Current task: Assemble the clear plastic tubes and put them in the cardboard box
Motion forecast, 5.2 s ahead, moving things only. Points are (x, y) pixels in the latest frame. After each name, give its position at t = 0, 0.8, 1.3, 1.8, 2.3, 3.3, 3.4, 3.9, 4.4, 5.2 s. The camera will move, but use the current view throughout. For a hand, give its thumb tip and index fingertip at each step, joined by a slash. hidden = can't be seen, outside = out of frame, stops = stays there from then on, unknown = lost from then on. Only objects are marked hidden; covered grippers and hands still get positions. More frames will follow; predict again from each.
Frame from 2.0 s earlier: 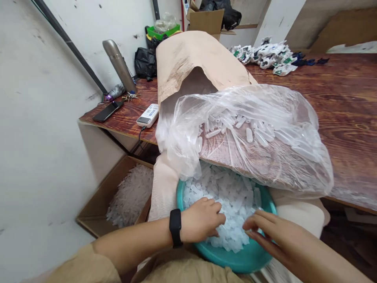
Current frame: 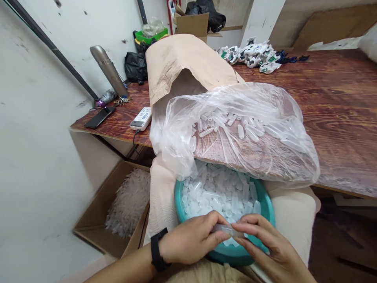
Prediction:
clear plastic tube: (228, 231) (230, 229) (230, 232) (227, 236) (223, 205) (213, 215) (214, 217) (217, 225) (222, 235) (223, 234)
clear plastic tube: hidden hidden hidden hidden hidden (232, 215) (233, 218) (229, 224) (229, 229) (232, 232)
left hand: (227, 235)/(227, 229) (227, 235)/(224, 225) (229, 243)/(227, 231) (226, 243)/(224, 233) (217, 216)/(220, 210) (225, 223)/(224, 215) (224, 226)/(224, 217) (220, 230)/(222, 219) (220, 234)/(224, 225) (224, 240)/(226, 228)
right hand: (240, 236)/(232, 225) (236, 235)/(227, 224) (237, 238)/(236, 241) (231, 243)/(233, 247) (237, 219)/(226, 214) (238, 221)/(230, 210) (237, 224)/(227, 209) (237, 230)/(228, 220) (240, 232)/(235, 229) (233, 239)/(234, 237)

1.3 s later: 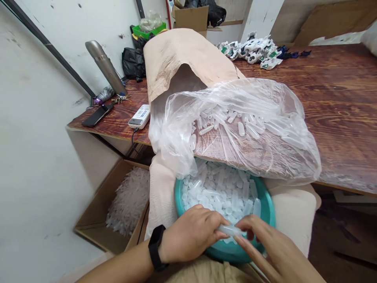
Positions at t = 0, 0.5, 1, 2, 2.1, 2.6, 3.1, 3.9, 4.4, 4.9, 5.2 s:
clear plastic tube: (230, 230) (227, 234) (223, 203) (213, 213) (214, 216) (217, 223) (222, 232) (223, 232) (216, 197) (214, 192) (204, 189)
clear plastic tube: hidden hidden hidden (232, 213) (233, 216) (230, 222) (229, 227) (232, 230) (225, 212) (218, 195) (214, 185)
left hand: (230, 241)/(227, 229) (226, 241)/(224, 231) (217, 213)/(220, 208) (226, 222)/(224, 213) (224, 224)/(225, 215) (220, 228)/(222, 217) (220, 232)/(224, 223) (224, 238)/(226, 226) (209, 190)/(213, 191) (211, 195)/(210, 189) (223, 194)/(221, 186)
right hand: (237, 235)/(236, 238) (231, 241)/(233, 245) (236, 216)/(226, 211) (238, 219)/(230, 208) (237, 222)/(227, 207) (237, 228)/(228, 219) (240, 230)/(235, 227) (233, 237)/(234, 235) (223, 203)/(222, 204) (227, 213)/(219, 214) (223, 207)/(216, 204)

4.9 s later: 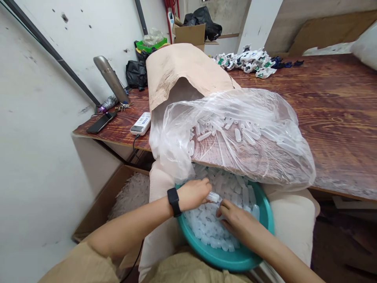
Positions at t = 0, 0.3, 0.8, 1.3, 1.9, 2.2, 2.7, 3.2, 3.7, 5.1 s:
clear plastic tube: (213, 197) (202, 194) (193, 198) (193, 204) (194, 204) (194, 204) (197, 210) (199, 211) (191, 191) (193, 196)
clear plastic tube: (215, 200) (211, 190) (190, 189) (191, 194) (192, 194) (192, 195) (196, 199) (198, 200) (192, 183) (197, 189)
clear plastic tube: hidden hidden (216, 202) (217, 205) (219, 206) (219, 207) (222, 210) (221, 211) (213, 197) (213, 197)
left hand: (210, 201)/(209, 195) (219, 199)/(219, 191) (210, 194)/(205, 190) (209, 198)/(205, 195) (212, 200)/(207, 197) (211, 200)/(207, 197) (216, 205)/(211, 200) (217, 206)/(213, 201) (209, 190)/(208, 185) (216, 197)/(211, 192)
right hand: (226, 219)/(219, 220) (222, 212)/(215, 210) (227, 212)/(224, 201) (224, 213)/(225, 204) (229, 215)/(228, 212) (226, 217)/(222, 206) (231, 218)/(227, 243) (231, 219)/(224, 231) (222, 207)/(221, 221) (232, 204)/(230, 194)

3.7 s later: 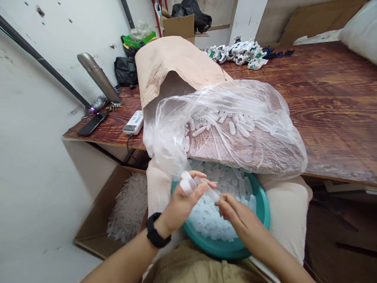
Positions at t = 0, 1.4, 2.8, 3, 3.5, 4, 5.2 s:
clear plastic tube: (187, 187) (190, 191) (194, 203) (195, 202) (194, 203) (194, 203) hidden
clear plastic tube: (188, 178) (193, 185) (197, 194) (198, 194) (197, 195) (199, 197) hidden
clear plastic tube: (209, 191) (210, 191) (217, 204) (219, 206) (216, 204) (214, 206) hidden
left hand: (205, 184)/(204, 180) (212, 190)/(207, 186) (217, 202)/(209, 199) (218, 203)/(211, 198) (216, 201)/(208, 197) (213, 200)/(211, 197) (116, 179)/(99, 174)
right hand: (218, 200)/(218, 213) (229, 196)/(226, 187) (220, 215)/(214, 217) (225, 214)/(216, 220) (225, 216)/(223, 217) (224, 212)/(220, 223) (220, 200)/(213, 198)

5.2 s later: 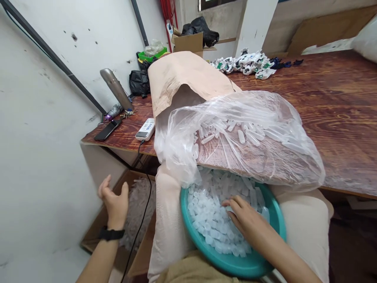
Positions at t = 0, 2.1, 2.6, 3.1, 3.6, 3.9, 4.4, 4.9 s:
clear plastic tube: hidden (223, 237) (224, 230) (225, 224) (229, 233) (229, 230) (226, 231) (213, 199)
left hand: (128, 182)/(113, 177) (229, 247)/(226, 233) (227, 233)/(224, 229) (225, 229)/(222, 222) (229, 235)/(226, 229) (227, 233)/(226, 225) (227, 238)/(224, 228) (210, 203)/(211, 201)
right hand: (230, 211)/(222, 208) (232, 241)/(230, 241) (230, 227)/(238, 249) (230, 227)/(230, 226) (233, 230)/(241, 248) (235, 237)/(240, 240) (234, 237)/(235, 235) (225, 212)/(225, 212)

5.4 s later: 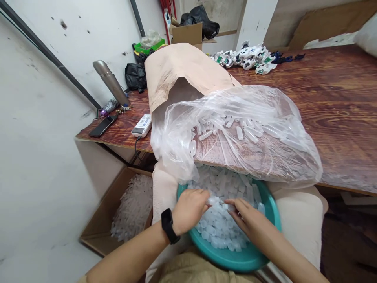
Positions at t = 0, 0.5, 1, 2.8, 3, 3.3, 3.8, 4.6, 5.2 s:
clear plastic tube: (211, 201) (214, 222) (215, 226) hidden (219, 228) (216, 184) (225, 181) (205, 216) (205, 217)
clear plastic tube: hidden (226, 221) (227, 224) hidden hidden hidden hidden (206, 205) (204, 205)
left hand: (208, 205)/(210, 201) (218, 226)/(219, 216) (221, 230)/(222, 220) unknown
right hand: (232, 209)/(223, 205) (231, 226)/(217, 212) (231, 228)/(226, 218) (227, 223)/(231, 221) (224, 223)/(229, 230) (223, 214)/(220, 209) (229, 215)/(218, 212) (242, 218)/(231, 207) (234, 223)/(231, 230)

